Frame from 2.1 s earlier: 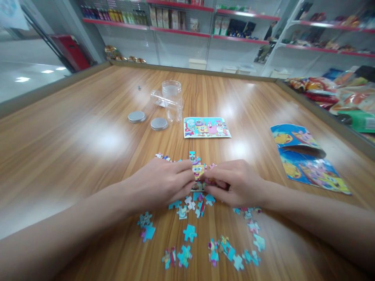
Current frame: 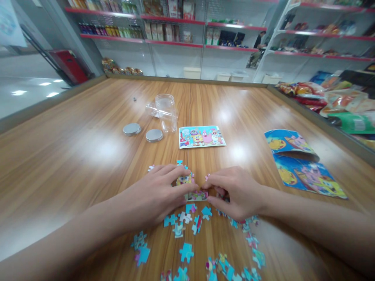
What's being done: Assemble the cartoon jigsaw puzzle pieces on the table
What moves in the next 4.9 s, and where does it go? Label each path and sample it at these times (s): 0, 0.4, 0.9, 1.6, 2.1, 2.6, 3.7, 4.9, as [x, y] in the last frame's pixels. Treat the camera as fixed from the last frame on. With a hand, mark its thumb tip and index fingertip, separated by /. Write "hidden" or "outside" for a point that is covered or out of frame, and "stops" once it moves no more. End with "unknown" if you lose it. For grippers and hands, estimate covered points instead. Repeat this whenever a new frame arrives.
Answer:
pink and green puzzle piece: [204, 193] [205, 194] [205, 194] [206, 194] [211, 184] stops
left hand: [185, 199]/[198, 189] [185, 199]/[200, 192] [187, 200]/[200, 193] [187, 200]/[201, 192] [185, 199]/[199, 194] [184, 200]/[199, 196] [153, 169]/[150, 168] [153, 172]/[156, 172]
right hand: [211, 199]/[207, 194] [210, 198]/[206, 189] [205, 197]/[208, 189] [206, 196]/[207, 186] [222, 175]/[226, 175] [222, 197]/[227, 179] [215, 183]/[229, 177] [215, 184]/[227, 178]

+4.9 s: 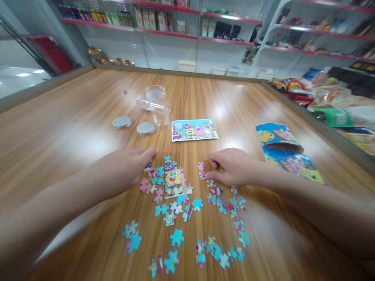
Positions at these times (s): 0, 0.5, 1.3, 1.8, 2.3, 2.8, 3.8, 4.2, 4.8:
pale green edge puzzle piece: hidden hidden hidden hidden hidden hidden [214, 164] [190, 188] [193, 190]
right hand: [206, 175]/[218, 170] [205, 176]/[217, 169] [206, 175]/[218, 169] [206, 175]/[218, 169] [207, 165]/[221, 169] [214, 175]/[219, 171] [213, 168]/[213, 167] [196, 187]/[191, 184] [199, 193]/[196, 188]

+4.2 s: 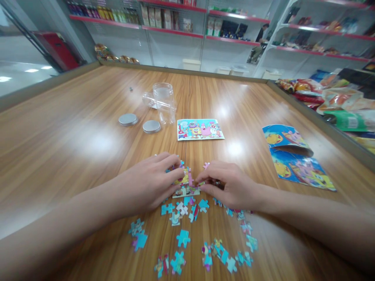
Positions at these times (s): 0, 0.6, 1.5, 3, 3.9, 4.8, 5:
right hand: [203, 188]/[197, 185] [205, 194]/[202, 188] [205, 190]/[204, 189] [206, 189]/[199, 187] stops

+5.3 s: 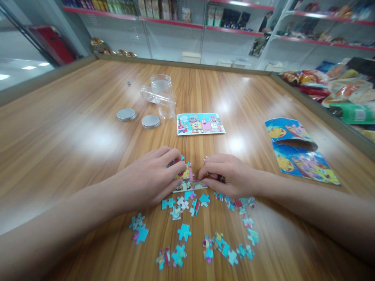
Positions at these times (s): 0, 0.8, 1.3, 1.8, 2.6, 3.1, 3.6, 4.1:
right hand: [206, 181]/[202, 183] [208, 177]/[201, 180] [209, 166]/[205, 169] [210, 208]/[204, 201] [209, 206]/[204, 203] [205, 213]/[197, 204] [203, 213]/[203, 203] [202, 213]/[202, 203]

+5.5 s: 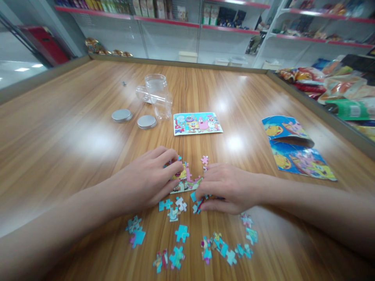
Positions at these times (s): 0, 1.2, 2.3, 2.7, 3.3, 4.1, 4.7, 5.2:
pale green edge puzzle piece: [196, 184] [196, 184] [196, 184] [196, 184] [196, 184] [196, 184] [199, 185] [202, 190]
red-striped blue puzzle piece: [199, 205] [200, 208] [203, 204] [204, 205] [203, 202] [202, 204] [197, 174] [197, 176]
left hand: [180, 178]/[180, 176] [179, 178]/[178, 176] [181, 177]/[180, 175] [180, 178]/[180, 175] [180, 178]/[180, 175] [180, 178]/[179, 175] [182, 189]/[190, 181] [182, 195]/[195, 186]
right hand: [201, 212]/[201, 203] [205, 202]/[203, 201] [206, 204]/[206, 199] [207, 205]/[206, 201] [205, 204]/[200, 199] [206, 202]/[204, 202] [201, 173]/[197, 172] [202, 175]/[200, 175]

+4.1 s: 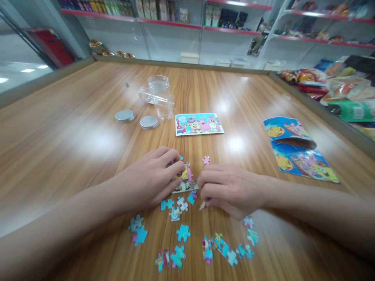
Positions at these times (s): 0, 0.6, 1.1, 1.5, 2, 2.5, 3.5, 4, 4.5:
pale green edge puzzle piece: [195, 185] [200, 185] [203, 191] [204, 191] [200, 190] [199, 190] [199, 190] [199, 190] [199, 186]
red-striped blue puzzle piece: [203, 205] [199, 175] [199, 177] [203, 172] [202, 172] [204, 163] stops
turquoise and magenta puzzle piece: [192, 197] [192, 197] [192, 197] [192, 197] [192, 197] [192, 197] [191, 206] [197, 202] [197, 199]
left hand: [182, 178]/[181, 175] [183, 189]/[192, 182] [184, 195]/[196, 187] [184, 193]/[195, 186] [180, 186]/[191, 183] [182, 186]/[190, 185] [180, 189]/[190, 185] [183, 191]/[189, 186] [172, 177]/[183, 178]
right hand: [207, 202]/[205, 203] [203, 173]/[199, 172] [203, 176]/[202, 175] [207, 168]/[204, 169] [207, 169]/[203, 171] [208, 163]/[206, 163] [206, 216]/[193, 206] [212, 233]/[203, 215] [210, 216]/[204, 209]

